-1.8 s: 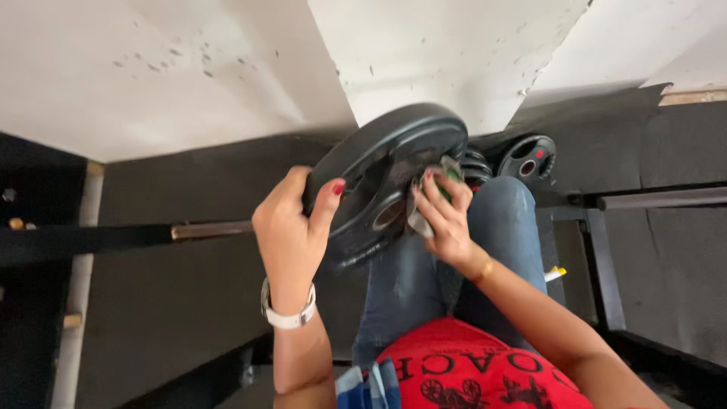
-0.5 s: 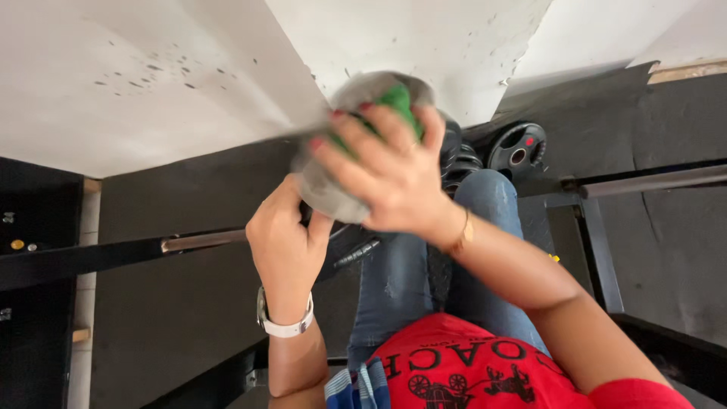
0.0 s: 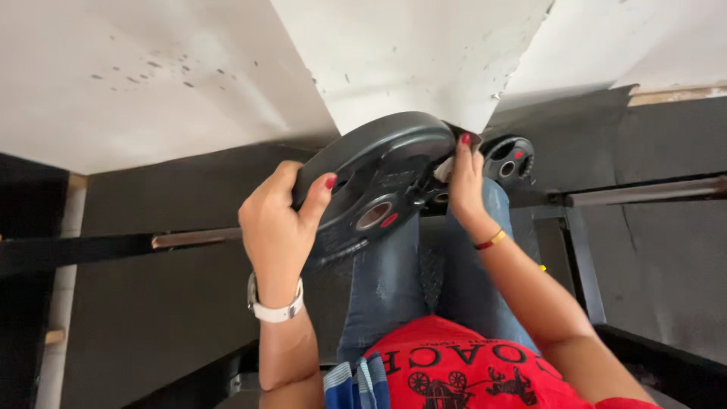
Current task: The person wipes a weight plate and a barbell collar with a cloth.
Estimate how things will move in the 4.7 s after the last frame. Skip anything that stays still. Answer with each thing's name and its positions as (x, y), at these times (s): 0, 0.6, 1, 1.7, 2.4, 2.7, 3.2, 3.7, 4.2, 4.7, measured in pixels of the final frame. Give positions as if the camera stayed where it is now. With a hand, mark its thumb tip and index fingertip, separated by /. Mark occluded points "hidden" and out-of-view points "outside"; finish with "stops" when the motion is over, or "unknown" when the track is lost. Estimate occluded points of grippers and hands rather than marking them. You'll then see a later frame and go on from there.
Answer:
black weight plate: (373, 191) (368, 194) (368, 194) (362, 185) (378, 180) (382, 179) (385, 180) (386, 180) (380, 186) (373, 204)
gray cloth with green sponge: (452, 165) (412, 207) (416, 197) (422, 182) (426, 183) (447, 163) (436, 187) (444, 177) (474, 164) (387, 140)
left hand: (331, 186)/(310, 188) (350, 206)/(320, 203) (347, 199)/(318, 189) (324, 186)/(307, 192) (347, 181)/(320, 182) (356, 183)/(326, 183) (358, 192)/(327, 187) (364, 194)/(328, 185) (353, 181)/(323, 181) (350, 185)/(322, 182)
right hand: (469, 144)/(461, 155) (405, 267)/(391, 221) (402, 233)/(393, 216) (408, 214)/(388, 203) (408, 208)/(397, 199) (421, 185)/(415, 180) (413, 206)/(403, 207) (417, 197)/(408, 193) (480, 177)/(473, 157) (374, 154)/(368, 124)

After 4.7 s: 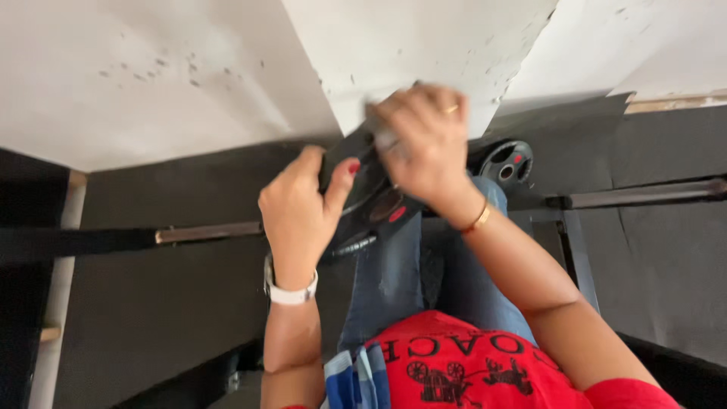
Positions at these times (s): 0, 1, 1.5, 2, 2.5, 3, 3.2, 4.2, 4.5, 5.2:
black weight plate: (377, 193) (363, 184) (364, 180) (370, 167) (382, 163) (385, 166) (386, 164) (377, 177) (383, 175) (364, 178)
gray cloth with green sponge: (392, 131) (428, 169) (436, 113) (407, 194) (418, 187) (405, 234) (463, 185) (462, 96) (438, 82) (436, 169)
left hand: (355, 173)/(327, 171) (336, 183)/(308, 181) (331, 168)/(307, 172) (343, 158)/(312, 165) (366, 147)/(326, 171) (371, 150)/(329, 174) (373, 149)/(332, 173) (362, 158)/(319, 180) (366, 162)/(324, 184) (316, 169)/(296, 175)
right hand: (379, 144)/(374, 115) (404, 213)/(398, 177) (425, 167)/(440, 111) (391, 218)/(407, 181) (405, 216)/(393, 198) (406, 240)/(386, 221) (471, 217)/(455, 152) (465, 66)/(430, 51) (446, 66)/(418, 61) (439, 135)/(424, 137)

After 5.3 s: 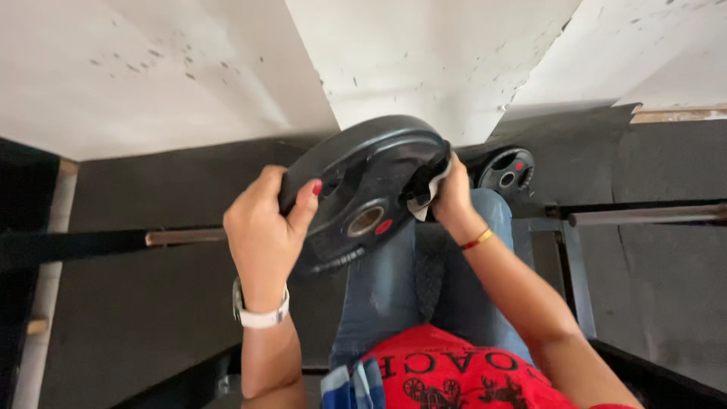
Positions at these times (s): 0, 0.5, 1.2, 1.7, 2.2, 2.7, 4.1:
black weight plate: (363, 193) (353, 229) (379, 210) (385, 226) (377, 232) (364, 197) (390, 216)
gray cloth with green sponge: (429, 185) (359, 169) (428, 178) (453, 194) (442, 204) (438, 179) (464, 155)
left hand: (316, 188)/(293, 190) (348, 213)/(320, 208) (357, 238)/(321, 220) (378, 264)/(342, 238) (385, 262)/(347, 231) (314, 198)/(294, 191) (343, 292)/(305, 263)
right hand: (443, 143)/(431, 147) (343, 173)/(352, 174) (421, 200)/(409, 170) (463, 219)/(442, 189) (420, 239)/(414, 200) (461, 144)/(450, 144) (443, 164)/(458, 149)

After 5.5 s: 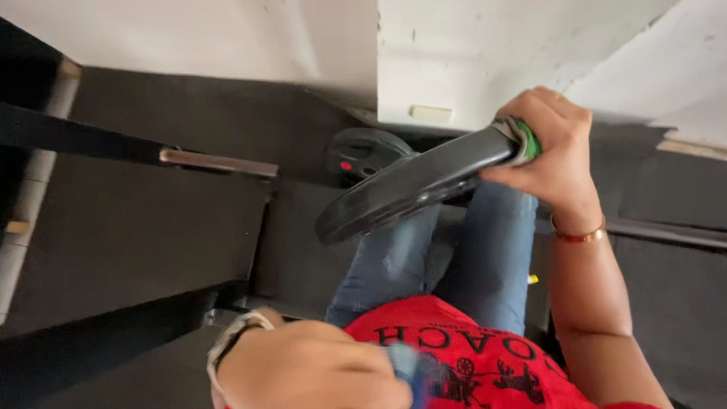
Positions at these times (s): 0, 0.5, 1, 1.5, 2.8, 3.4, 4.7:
black weight plate: (415, 185) (415, 173) (423, 174) (433, 174) (427, 173) (411, 158) (446, 149)
gray cloth with green sponge: (517, 141) (508, 128) (501, 130) (458, 144) (471, 142) (459, 183) (437, 196)
right hand: (463, 180)/(494, 133) (455, 160)/(492, 121) (471, 158)/(494, 122) (428, 139)/(435, 123) (448, 135)/(466, 141) (476, 167)/(483, 151) (408, 244)/(405, 221)

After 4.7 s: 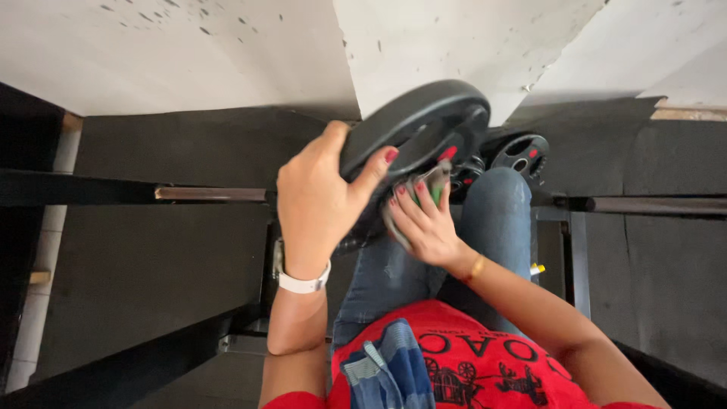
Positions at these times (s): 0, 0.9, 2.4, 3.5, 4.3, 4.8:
black weight plate: (409, 153) (414, 157) (401, 173) (396, 180) (440, 228) (436, 246)
gray cloth with green sponge: (423, 195) (450, 175) (466, 170) (443, 201) (441, 174) (438, 176)
left hand: (397, 163)/(355, 149) (403, 163)/(359, 149) (362, 199)/(337, 191) (376, 198)/(336, 186) (445, 281)/(380, 243) (468, 324)/(423, 277)
right hand: (401, 246)/(395, 224) (425, 221)/(412, 195) (483, 134)/(472, 135) (446, 168)/(430, 168) (444, 187)/(435, 184) (445, 193)/(435, 187)

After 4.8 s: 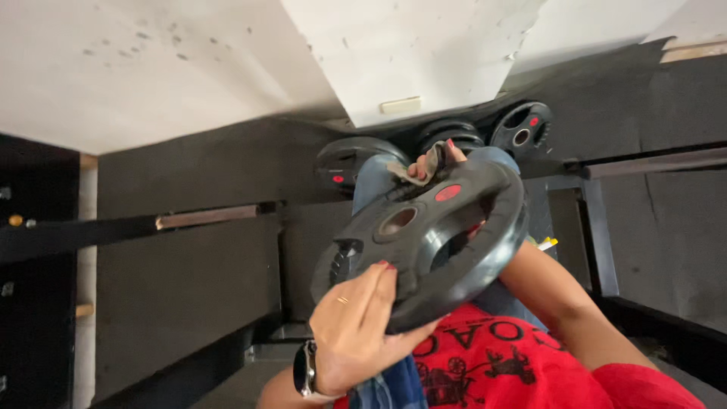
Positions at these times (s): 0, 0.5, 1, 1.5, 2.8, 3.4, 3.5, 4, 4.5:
black weight plate: (423, 239) (417, 199) (419, 209) (411, 208) (451, 142) (482, 132) (467, 137) (460, 144) (450, 153)
gray cloth with green sponge: (426, 165) (461, 119) (467, 125) (467, 125) (574, 99) (393, 102) (424, 84) (559, 137) (500, 112)
left hand: (443, 319)/(393, 277) (395, 280)/(393, 266) (386, 280)/(390, 280) (354, 208)/(330, 194) (355, 178)/(339, 169) (433, 134)/(386, 110) (415, 132)/(375, 117) (445, 155)/(377, 120) (387, 236)/(387, 126)
right hand: (435, 180)/(426, 176) (447, 162)/(441, 155) (437, 161)/(435, 152) (424, 165)/(426, 151) (553, 146)/(545, 90) (337, 185)/(331, 106) (365, 133)/(354, 93) (574, 116)/(583, 101) (434, 151)/(424, 116)

